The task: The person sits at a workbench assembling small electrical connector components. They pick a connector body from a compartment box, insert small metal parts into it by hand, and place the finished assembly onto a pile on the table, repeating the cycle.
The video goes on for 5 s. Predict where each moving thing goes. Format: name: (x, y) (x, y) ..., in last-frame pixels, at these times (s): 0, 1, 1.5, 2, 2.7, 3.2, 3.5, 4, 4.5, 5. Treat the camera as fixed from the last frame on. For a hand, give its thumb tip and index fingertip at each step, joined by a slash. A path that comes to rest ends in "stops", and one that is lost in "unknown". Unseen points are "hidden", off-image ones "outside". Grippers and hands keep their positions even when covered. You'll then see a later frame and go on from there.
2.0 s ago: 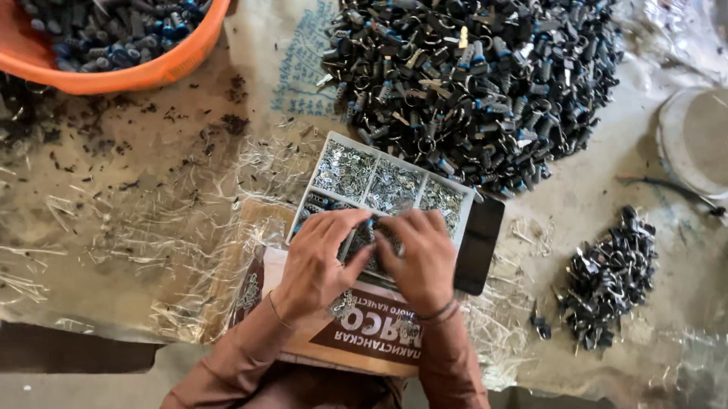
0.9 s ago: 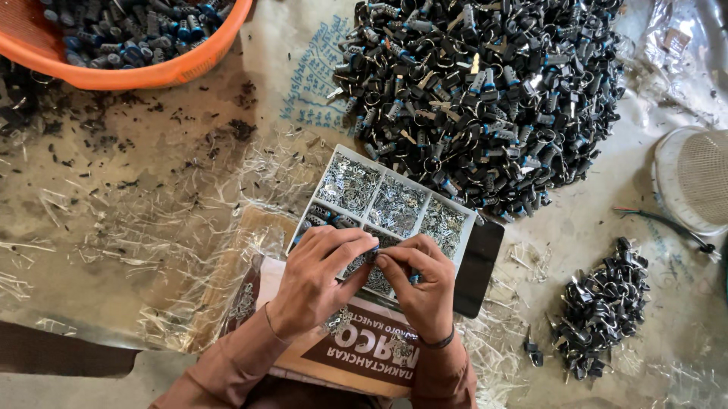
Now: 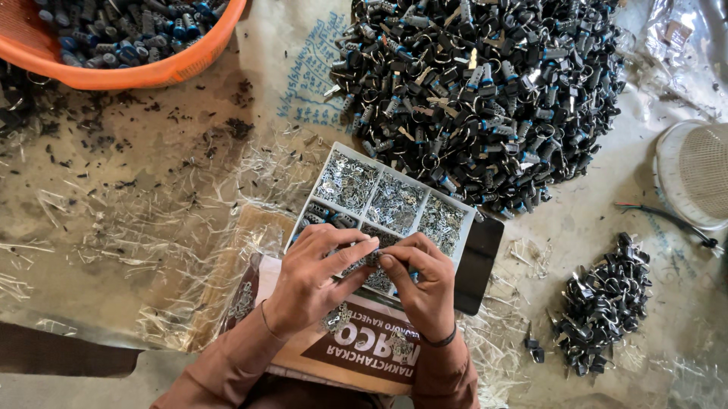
grey slotted cylinder body with blue end: (363, 259) (365, 264) (365, 269) (361, 264) (356, 278) (350, 274) (347, 272) (342, 269) (364, 267) (371, 275)
left hand: (367, 270)/(374, 239) (371, 276)/(376, 247) (373, 277)/(378, 253) (365, 277)/(370, 248) (343, 281)/(356, 263) unknown
right hand: (383, 257)/(382, 252) (385, 262)/(382, 261) (384, 270)/(385, 265) (382, 267)/(382, 264) (369, 284)/(372, 273) (359, 294)/(354, 285) (359, 274)/(355, 269) (364, 280)/(370, 269) (377, 270)/(380, 262) (385, 268)/(394, 263)

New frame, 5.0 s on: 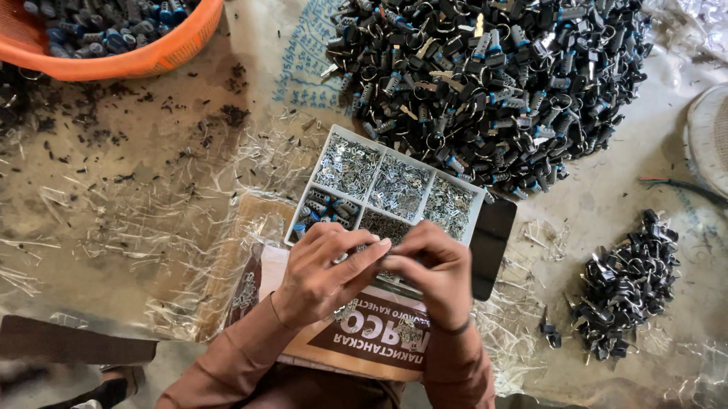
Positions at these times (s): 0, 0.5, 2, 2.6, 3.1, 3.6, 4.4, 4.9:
grey slotted cylinder body with blue end: (374, 262) (368, 246) (370, 251) (372, 251) (375, 253) (372, 259) (373, 252) (369, 265)
left hand: (374, 267)/(384, 239) (376, 259)/(378, 227) (377, 260)/(379, 229) (382, 264)/(377, 230) (384, 267)/(379, 233) (386, 273)/(379, 241) (378, 265)/(370, 238) (376, 277)/(366, 254)
right hand: (389, 255)/(398, 249) (397, 245)/(401, 234) (384, 245)/(389, 239) (396, 245)/(395, 247) (395, 256)/(402, 249) (472, 271)/(464, 264) unknown

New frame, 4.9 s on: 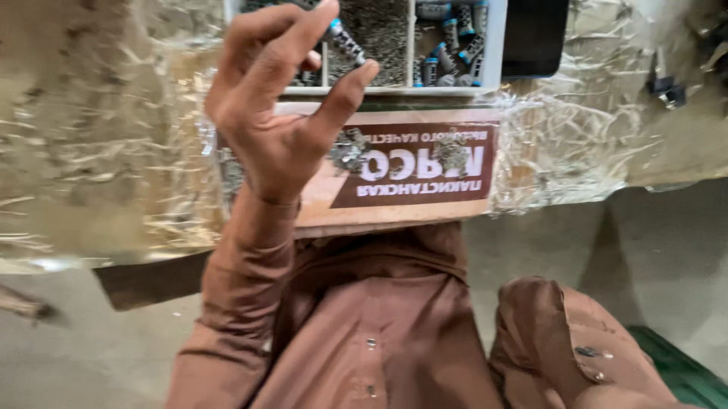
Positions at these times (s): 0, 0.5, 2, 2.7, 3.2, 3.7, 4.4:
grey slotted cylinder body with blue end: (346, 43) (334, 70) (437, 211) (352, 168) (370, 168) (366, 162) (362, 155)
left hand: (369, 67)/(326, 15) (350, 100)/(314, 43) (433, 229)/(431, 193) (363, 178)/(335, 150) (358, 171)/(369, 147) (375, 134)/(372, 134) (368, 150)/(366, 132)

